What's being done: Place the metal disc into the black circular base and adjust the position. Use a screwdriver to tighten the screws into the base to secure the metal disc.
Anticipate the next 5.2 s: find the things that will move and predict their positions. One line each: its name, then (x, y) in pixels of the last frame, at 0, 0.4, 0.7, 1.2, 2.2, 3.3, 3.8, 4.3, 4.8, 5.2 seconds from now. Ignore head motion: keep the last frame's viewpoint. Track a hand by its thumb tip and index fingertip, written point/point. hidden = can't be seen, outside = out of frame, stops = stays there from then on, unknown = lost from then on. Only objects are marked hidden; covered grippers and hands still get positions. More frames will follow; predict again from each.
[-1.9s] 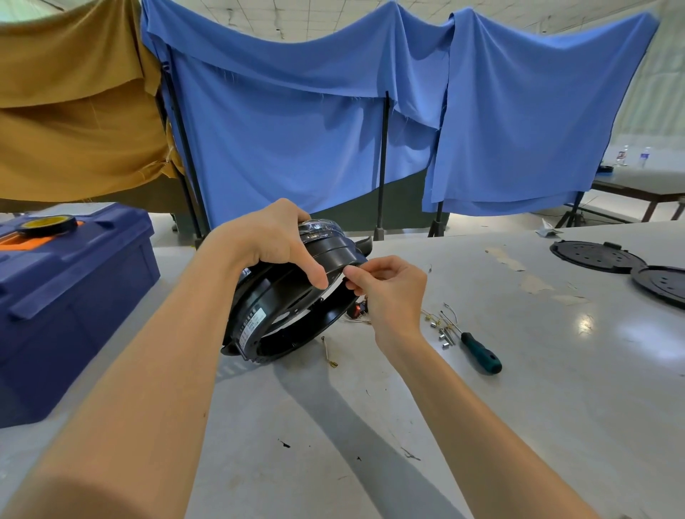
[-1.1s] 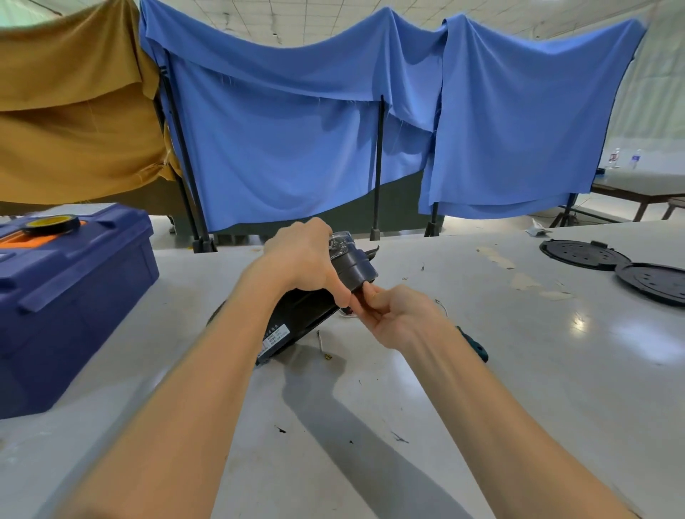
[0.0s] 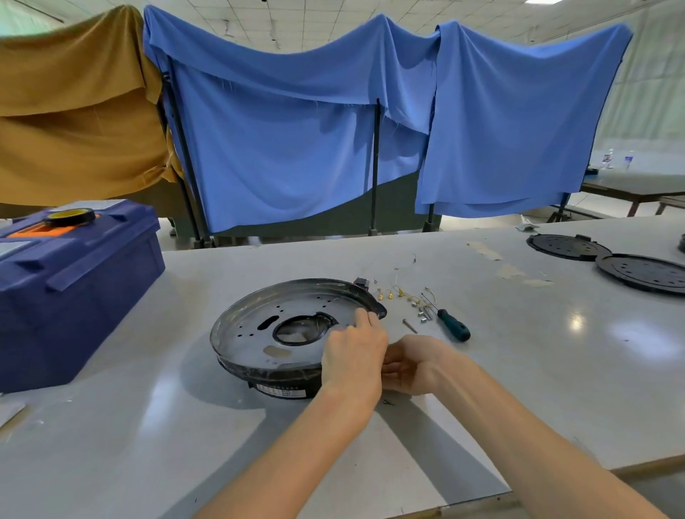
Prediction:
black circular base with metal disc: (296, 336) (298, 336) (304, 333) (312, 323) (313, 319) (315, 311) (313, 305) stops
teal-handled screwdriver: (446, 319) (446, 319) (446, 319) (446, 319) hidden (412, 266) (401, 266) (394, 269) (378, 261) (374, 262)
left hand: (354, 357)/(365, 321) (362, 365)/(367, 319) (383, 367)/(367, 327) (366, 368)/(366, 324) (366, 355)/(369, 323) (366, 340)/(370, 326) (370, 338)/(376, 325) (376, 325)/(373, 329) (377, 325)/(372, 327) (376, 332)/(383, 324)
right hand: (379, 362)/(369, 366) (369, 319)/(364, 362) (374, 325)/(379, 362) (383, 342)/(384, 350) (416, 310)/(411, 327) (416, 268)/(430, 265) (406, 239)/(406, 242) (399, 242)/(400, 244) (379, 229)/(379, 242) (386, 233)/(369, 231)

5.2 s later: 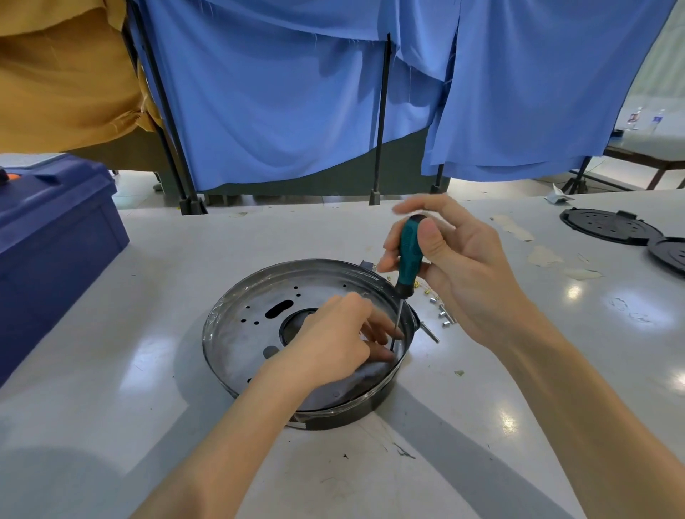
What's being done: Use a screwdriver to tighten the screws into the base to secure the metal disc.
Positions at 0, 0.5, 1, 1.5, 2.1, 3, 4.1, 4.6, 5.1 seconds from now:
teal-handled screwdriver: (406, 280) (407, 283) (387, 283) (391, 282) (411, 285) (419, 288) (494, 255) (441, 263) (418, 301)
small silver screw: (392, 352) (390, 354) (389, 356) (393, 361) (404, 365) (408, 365) hidden hidden hidden
left hand: (391, 351)/(401, 340) (409, 338)/(410, 325) (410, 308)/(410, 302) (411, 290)/(415, 284) (419, 300)/(432, 297) (416, 303)/(434, 301) (389, 353)/(398, 355) (404, 355)/(403, 350) (395, 347)/(397, 333)
right hand: (418, 223)/(392, 217) (369, 239)/(403, 234) (364, 244)/(371, 230) (355, 232)/(383, 241) (382, 234)/(405, 236) (369, 247)/(412, 242) (484, 195)/(499, 212) (408, 264)/(430, 274) (415, 314)/(420, 317)

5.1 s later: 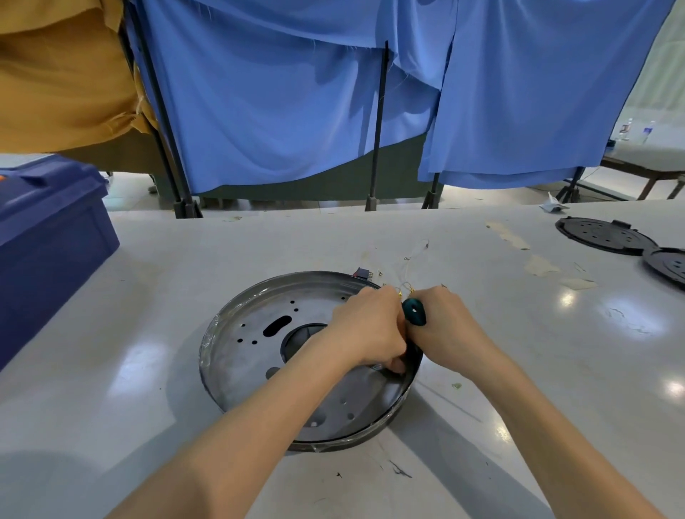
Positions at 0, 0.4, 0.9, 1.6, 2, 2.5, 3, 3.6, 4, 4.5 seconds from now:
black circular base with metal disc: (309, 356) (313, 357) (315, 355) (348, 405) (357, 409) (358, 408) (357, 411) (369, 411) stops
teal-handled screwdriver: (415, 312) (418, 312) (420, 313) (419, 306) (499, 254) (480, 290) (481, 291) (439, 295) (447, 289) (445, 293)
small silver screw: hidden (404, 369) (404, 369) (404, 369) (404, 369) (433, 360) (432, 361) (440, 359) stops
left hand: (391, 359)/(393, 345) (402, 352)/(392, 341) (367, 287)/(370, 277) (337, 307)/(319, 307) (429, 337)/(422, 317) (436, 367)/(431, 343) (426, 369)/(432, 351) (466, 336)/(448, 310) (456, 299)/(460, 290) (440, 307)/(459, 301)
right hand: (412, 325)/(416, 328) (411, 320)/(407, 319) (413, 323)/(425, 326) (396, 320)/(401, 322) (467, 198)/(485, 242) (482, 222)/(486, 272) (478, 221)/(482, 273) (434, 240)/(419, 242) (439, 255)/(430, 234) (443, 267)/(428, 228)

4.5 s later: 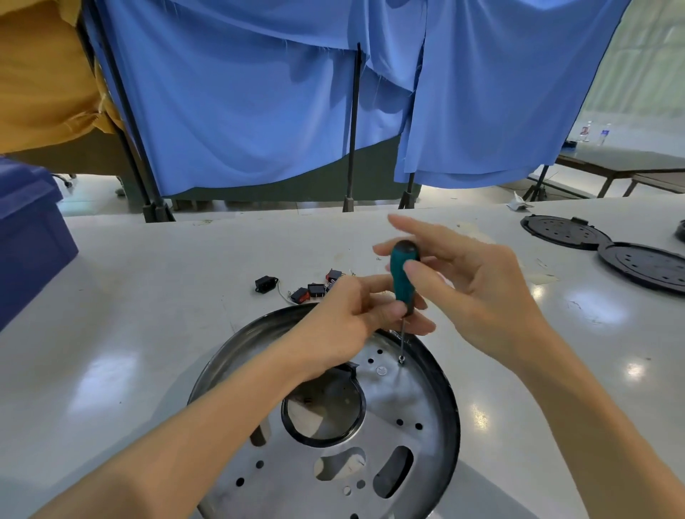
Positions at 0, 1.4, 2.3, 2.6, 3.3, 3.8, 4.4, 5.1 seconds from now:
teal-handled screwdriver: (405, 293) (409, 292) (414, 293) (422, 295) (421, 295) (415, 293) (421, 293) (426, 289)
small silver screw: (401, 361) (405, 362) (412, 362) (416, 362) (418, 362) (415, 364) stops
left hand: (404, 307)/(422, 299) (418, 312)/(422, 302) (408, 303)/(421, 305) (423, 314)/(420, 311) (432, 311)/(433, 302) (421, 303)/(429, 306) (416, 298)/(432, 304) (439, 308)/(442, 297)
right hand: (402, 267)/(387, 230) (368, 264)/(405, 268) (379, 260)/(400, 252) (381, 254)/(429, 260) (379, 247)/(434, 260) (376, 238)/(438, 255) (391, 249)/(423, 255) (404, 239)/(423, 253)

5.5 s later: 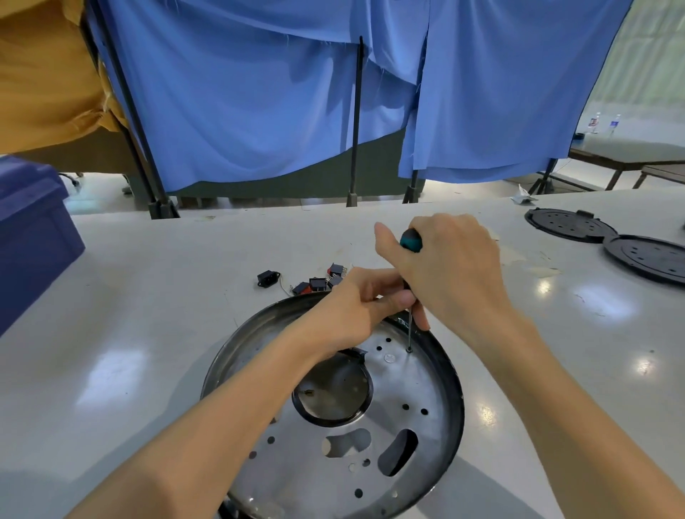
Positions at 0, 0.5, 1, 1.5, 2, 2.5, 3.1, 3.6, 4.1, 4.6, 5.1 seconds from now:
black circular base with metal disc: (333, 400) (333, 400) (333, 400) (334, 398) (333, 399) (332, 400) (331, 397) (331, 397) (331, 397) (331, 397) (319, 407)
teal-handled screwdriver: (410, 284) (419, 280) (415, 277) (424, 281) (422, 283) (412, 286) (423, 280) (427, 276) (426, 279) (431, 279) (512, 252)
small silver screw: (409, 350) (410, 350) (409, 349) (410, 350) (409, 350) (409, 351) (411, 349) (411, 349) (411, 349) (412, 350) (356, 372)
short wire with brass terminal: (307, 392) (307, 392) (307, 392) (307, 392) hidden hidden (355, 306) hidden hidden hidden hidden
left hand: (411, 293)/(425, 306) (421, 293)/(429, 291) (413, 279)/(426, 294) (346, 371)/(341, 362) (316, 372)/(320, 356) (314, 374)/(323, 346) (362, 270)/(356, 277) (334, 254)/(321, 261) (437, 299)/(430, 278) (427, 283)/(443, 289) (391, 338)/(345, 340)
right hand: (376, 226)/(418, 261) (395, 228)/(421, 248) (397, 236)/(410, 248) (408, 226)/(445, 257) (407, 246)/(407, 248) (373, 243)/(418, 252) (393, 229)/(410, 241) (404, 220)/(417, 238) (397, 243)/(430, 250) (396, 230)/(435, 246) (524, 196)/(524, 213)

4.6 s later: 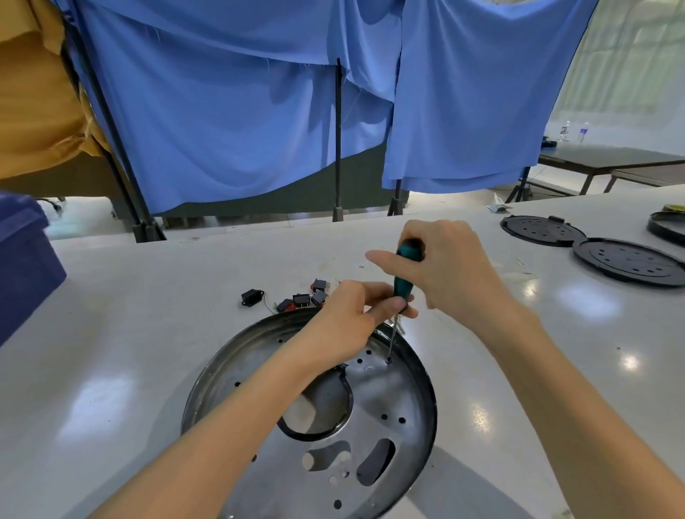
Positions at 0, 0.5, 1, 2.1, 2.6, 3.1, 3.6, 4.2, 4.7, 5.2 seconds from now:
black circular base with metal disc: (310, 412) (300, 423) (306, 420) (268, 428) (232, 442) (241, 440) (230, 447) stops
teal-handled screwdriver: (401, 292) (476, 262) (402, 329) (404, 364) (404, 376) (401, 377) (415, 296) (361, 320) stops
small silver screw: (389, 361) (336, 386) (336, 386) (336, 386) (336, 386) (336, 386) (336, 386) (334, 386) stops
left hand: (399, 296)/(415, 300) (369, 350)/(323, 355) (370, 362)/(329, 363) (343, 375)/(303, 364) (321, 388)/(281, 360) (290, 384)/(310, 318) (335, 389)/(336, 375) (335, 396)/(333, 381) stops
right hand: (365, 248)/(404, 260) (483, 210)/(484, 226) (369, 351)/(398, 343) (354, 372)/(376, 350) (323, 350)/(358, 362) (322, 347)/(350, 363) (410, 208)/(421, 260) (361, 242)/(364, 289) stops

